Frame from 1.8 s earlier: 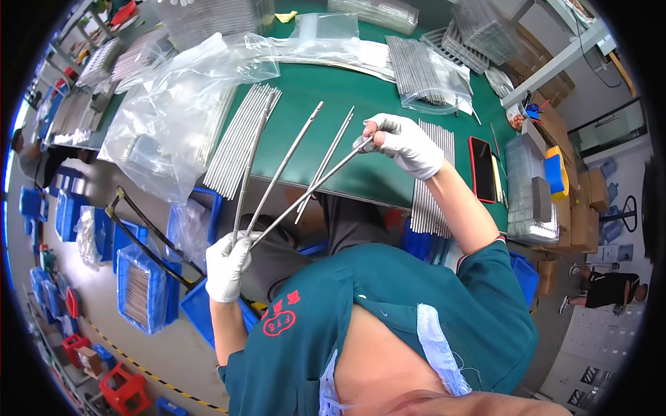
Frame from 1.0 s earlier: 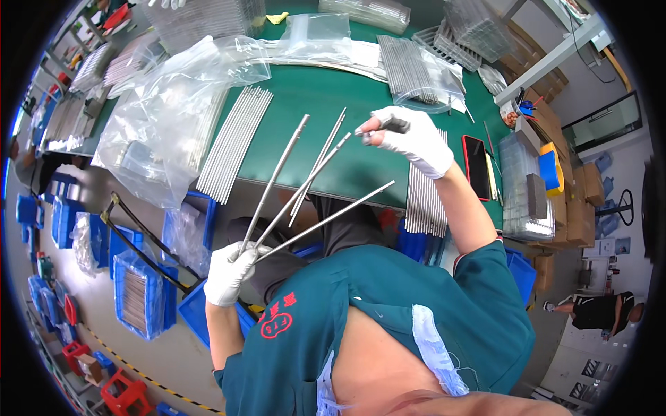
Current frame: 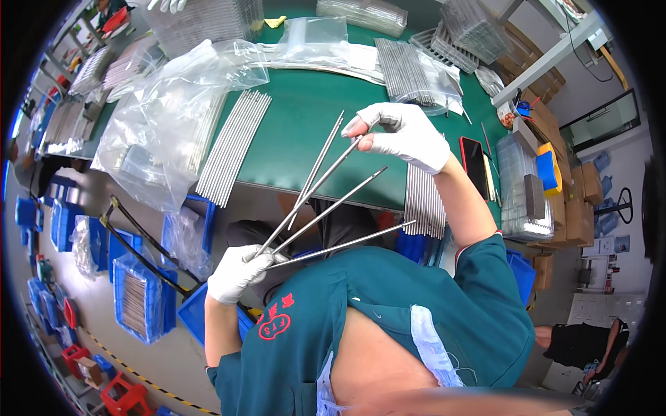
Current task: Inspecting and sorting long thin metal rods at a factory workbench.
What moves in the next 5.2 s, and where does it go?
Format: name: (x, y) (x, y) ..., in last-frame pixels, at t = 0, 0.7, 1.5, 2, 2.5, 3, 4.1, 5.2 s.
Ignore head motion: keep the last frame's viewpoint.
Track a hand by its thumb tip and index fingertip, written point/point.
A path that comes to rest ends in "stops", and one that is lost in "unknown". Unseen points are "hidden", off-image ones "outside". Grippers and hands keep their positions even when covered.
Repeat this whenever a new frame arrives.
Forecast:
bunch of thin metal rods: (325, 213) (333, 202) (306, 174) stops
bunch of thin metal rods: hidden hidden hidden (260, 155) (258, 156) (260, 158) (248, 174) (280, 194)
left hand: (272, 257)/(278, 258) (249, 243)/(258, 253) (219, 197)/(249, 207) (254, 199)/(275, 206) (227, 186)/(248, 192) (242, 187)/(261, 192) (234, 228)/(237, 227) (246, 250)/(249, 246)
right hand: (360, 147)/(352, 134) (400, 82)/(393, 77) (292, 166)/(297, 158) stops

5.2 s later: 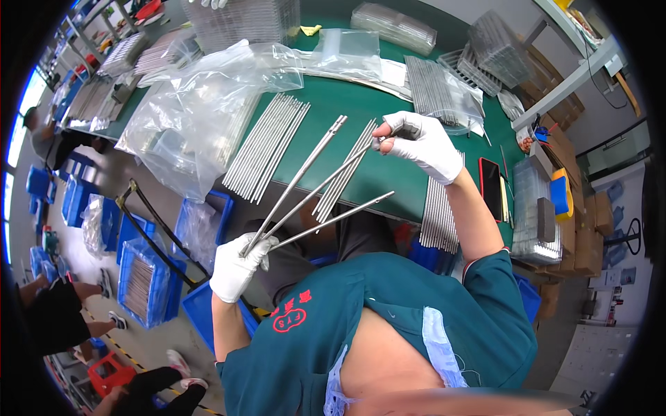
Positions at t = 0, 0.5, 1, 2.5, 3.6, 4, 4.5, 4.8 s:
bunch of thin metal rods: (309, 193) (319, 200) (328, 211) (336, 234) (329, 172) stops
bunch of thin metal rods: hidden hidden hidden hidden (278, 152) (278, 152) (276, 152) (279, 166)
left hand: (268, 244)/(271, 241) (276, 243)/(282, 240) (278, 244)/(289, 242) (280, 253)/(288, 265) (306, 201)/(301, 191) (245, 188)/(269, 193) (248, 183)/(259, 195) (255, 206)/(267, 215)
right hand: (383, 147)/(378, 133) (378, 173)/(374, 162) (378, 143)/(373, 129) (387, 173)/(383, 160) (315, 165)/(318, 160) (315, 160)/(320, 156) (313, 170)/(319, 166) (314, 171)/(321, 167)

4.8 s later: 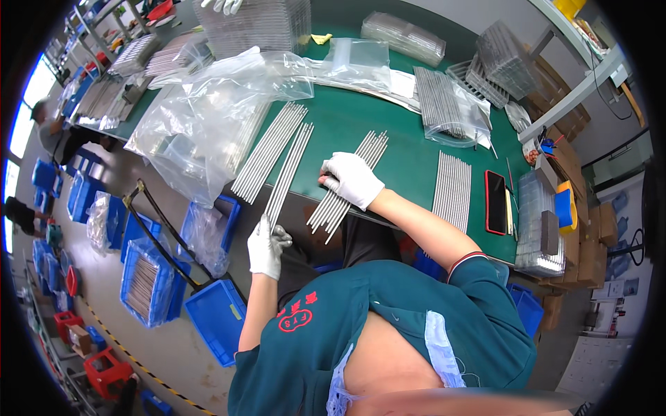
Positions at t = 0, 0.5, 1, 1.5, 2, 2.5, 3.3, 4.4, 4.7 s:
bunch of thin metal rods: (287, 175) (291, 172) (295, 176) (323, 196) (302, 179) (301, 183) (304, 184) (306, 188) (315, 198)
left hand: (262, 213)/(274, 222) (284, 206)/(294, 213) (278, 217)/(292, 228) (296, 230)/(313, 245) (287, 208)/(305, 212) (291, 201)/(308, 207) (277, 231)/(278, 234) (266, 233)/(266, 234) (271, 239)/(269, 237)

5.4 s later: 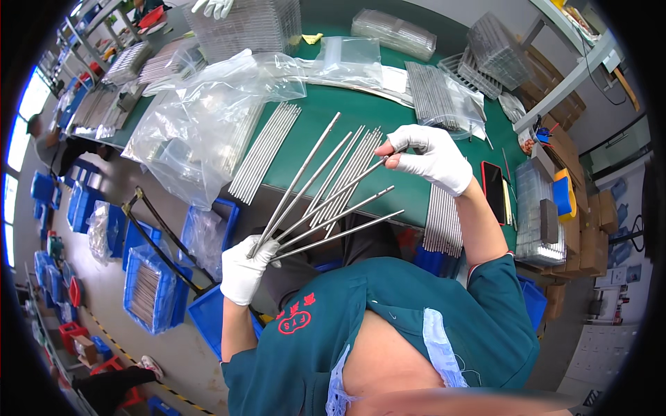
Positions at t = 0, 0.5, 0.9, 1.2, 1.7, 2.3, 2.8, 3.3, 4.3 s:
bunch of thin metal rods: (323, 204) (329, 206) (328, 206) (323, 217) (283, 239) (325, 223) (329, 230) (334, 244) (316, 158)
right hand: (388, 165)/(381, 150) (386, 181)/(378, 166) (386, 177)/(377, 161) (373, 197)/(368, 181) (322, 263)/(310, 237) (369, 174)/(362, 158) (376, 194)/(370, 180) (382, 168)/(374, 154) (310, 165)/(310, 159)

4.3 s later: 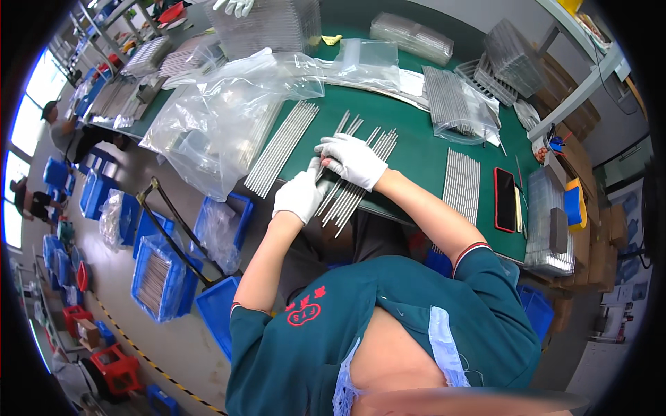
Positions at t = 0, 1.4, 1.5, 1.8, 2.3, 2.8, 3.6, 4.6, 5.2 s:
bunch of thin metal rods: hidden (300, 161) (301, 166) (305, 160) (290, 172) (303, 179) (333, 203) (349, 212) (324, 171)
left hand: (327, 184)/(313, 163) (290, 193)/(302, 201) (292, 190)/(303, 199) (295, 194)/(302, 204) (270, 224)/(270, 220) (272, 232)/(271, 230) (281, 235)/(288, 238) (292, 240)/(294, 248) (292, 209)/(300, 214)
right hand: (327, 162)/(327, 157) (337, 168)/(341, 165) unknown

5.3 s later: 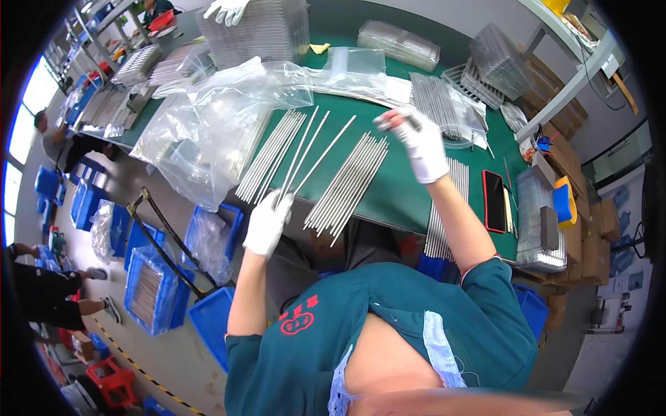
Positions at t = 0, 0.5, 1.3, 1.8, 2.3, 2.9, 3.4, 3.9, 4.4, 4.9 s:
thin metal rod: hidden hidden (286, 168) (287, 166) (253, 172) (310, 130) (345, 110) (300, 154) hidden hidden
bunch of thin metal rods: hidden hidden hidden hidden hidden hidden (278, 141) (274, 150) (294, 155) (293, 162)
left hand: (290, 197)/(290, 197) (286, 211)/(287, 213) (271, 197)/(281, 203) (276, 193)/(285, 200) (259, 168)/(258, 162) (305, 117)/(292, 122) (286, 143)/(272, 124) (294, 172)/(274, 149) (305, 183)/(295, 160) (272, 209)/(269, 194)
right hand: (393, 119)/(386, 118) (323, 173)/(327, 169) unknown

